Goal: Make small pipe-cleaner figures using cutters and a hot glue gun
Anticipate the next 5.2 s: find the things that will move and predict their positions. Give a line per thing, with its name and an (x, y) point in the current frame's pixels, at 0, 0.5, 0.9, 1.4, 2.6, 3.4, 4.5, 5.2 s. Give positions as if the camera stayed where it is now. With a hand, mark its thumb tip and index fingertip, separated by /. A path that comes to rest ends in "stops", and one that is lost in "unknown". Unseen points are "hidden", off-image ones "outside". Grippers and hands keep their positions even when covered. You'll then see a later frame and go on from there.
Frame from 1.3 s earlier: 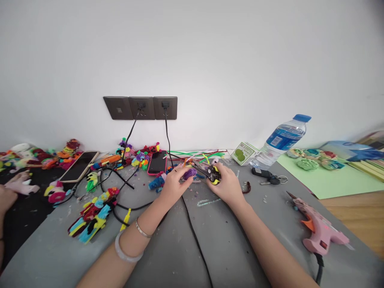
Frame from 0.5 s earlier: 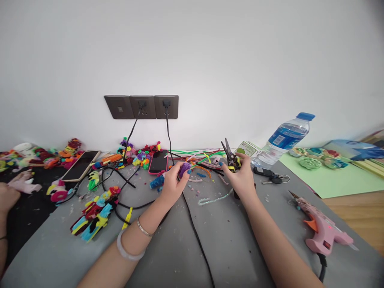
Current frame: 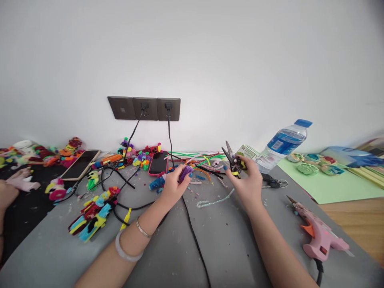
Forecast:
light pink pipe-cleaner piece: (216, 163) (216, 163) hidden hidden (192, 171) (189, 171) (190, 173) (192, 176)
left hand: (189, 174)/(190, 173) (191, 176)/(192, 172) (192, 177)/(193, 171) (192, 177)/(193, 172) (193, 171)/(189, 170) (193, 176)/(192, 172) (190, 179)/(191, 180) (190, 182)/(192, 183)
right hand: (227, 167)/(234, 157) (225, 170)/(234, 162) (221, 167)/(218, 162) (213, 163)/(211, 164) (196, 168)/(195, 167) (195, 169)/(194, 171) (195, 172)/(197, 173) (195, 174)/(196, 174)

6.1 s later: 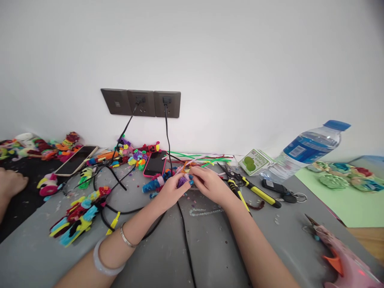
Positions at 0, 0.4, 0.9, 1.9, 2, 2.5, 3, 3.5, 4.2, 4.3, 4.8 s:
left hand: (192, 181)/(190, 184) (194, 185)/(192, 191) (196, 181)/(193, 186) (187, 179)/(187, 173) (187, 179)/(188, 173) (187, 180)/(193, 176) (191, 179)/(186, 187) (188, 177)/(186, 184) (190, 179)/(191, 184) (189, 177)/(191, 183) (188, 175)/(189, 178)
right hand: (193, 177)/(190, 181) (194, 173)/(198, 182) (209, 162)/(208, 166) (195, 176)/(195, 174) (194, 176)/(194, 175) (192, 181)/(191, 178) (191, 184)/(192, 184) (189, 177)/(190, 179) (192, 177)/(194, 178) (192, 179)/(194, 179) (192, 174)/(194, 175)

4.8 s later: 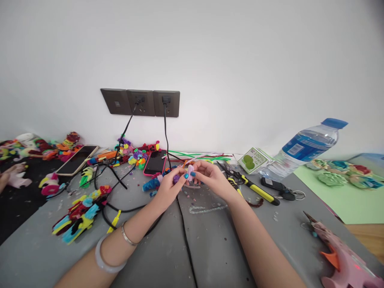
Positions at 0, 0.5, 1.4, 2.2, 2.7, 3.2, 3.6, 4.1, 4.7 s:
purple pipe-cleaner piece: (176, 178) (176, 178) (179, 183) (180, 175) (184, 170) (187, 171) (187, 172) (186, 170) (188, 174)
left hand: (188, 174)/(189, 177) (187, 173)/(186, 181) (191, 180)/(189, 185) (184, 180)/(183, 175) (186, 174)/(184, 165) (186, 175)/(187, 168) (186, 175)/(189, 168) (187, 173)/(186, 168) (191, 178)/(183, 175)
right hand: (191, 173)/(193, 173) (187, 179)/(186, 168) (191, 185)/(194, 174) (194, 170)/(192, 165) (193, 173)/(192, 169) (191, 176)/(195, 174) (190, 178)/(197, 175) (195, 172)/(195, 171) (192, 174)/(197, 175)

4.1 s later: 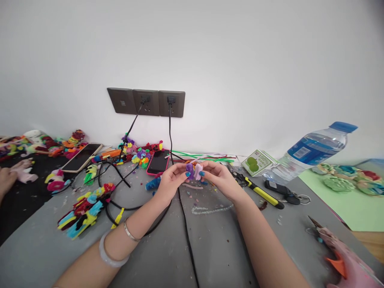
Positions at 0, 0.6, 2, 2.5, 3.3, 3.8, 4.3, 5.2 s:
light pink pipe-cleaner piece: (198, 171) (197, 176) (208, 189) (210, 188) (210, 188) (208, 188) (205, 171) (200, 176)
left hand: (190, 173)/(189, 168) (195, 178)/(186, 176) (194, 176)/(194, 167) (194, 177)/(194, 169) (193, 178)/(189, 170) (191, 175)/(187, 169) (193, 179)/(189, 172) (194, 180)/(190, 174)
right hand: (199, 173)/(198, 172) (195, 174)/(200, 176) (207, 189)/(209, 188) (199, 176)/(199, 176) (199, 174)/(198, 174) (207, 185)/(205, 184) (204, 175)/(208, 171) (197, 182)/(202, 176)

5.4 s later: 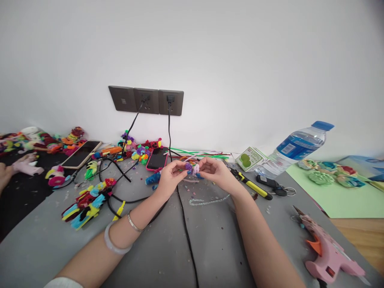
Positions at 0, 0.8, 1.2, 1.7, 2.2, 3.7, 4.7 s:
light pink pipe-cleaner piece: (196, 170) (196, 172) (196, 174) (211, 187) stops
pink hot glue gun: (328, 248) (328, 248) (328, 248) (328, 248) hidden (225, 162) (220, 169)
right hand: (195, 173)/(199, 169) (196, 175)/(199, 173) (197, 176)/(198, 173) (229, 188)/(228, 186) unknown

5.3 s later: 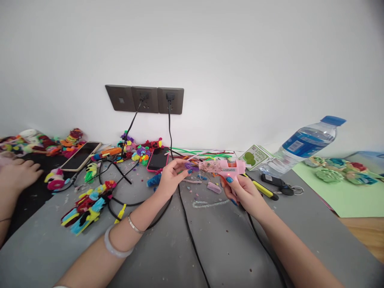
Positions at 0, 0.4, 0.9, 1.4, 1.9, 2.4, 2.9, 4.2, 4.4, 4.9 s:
pink hot glue gun: (223, 169) (223, 168) (225, 166) (227, 166) (227, 166) (235, 165) (224, 170) (226, 168) stops
right hand: (226, 175)/(226, 190) (227, 175)/(228, 191) (228, 174)/(230, 190) (229, 173)/(233, 191) (228, 174)/(235, 192) (235, 171)/(235, 190) (227, 177)/(237, 201) (229, 174)/(234, 194) (229, 174)/(237, 194) (230, 173)/(236, 189)

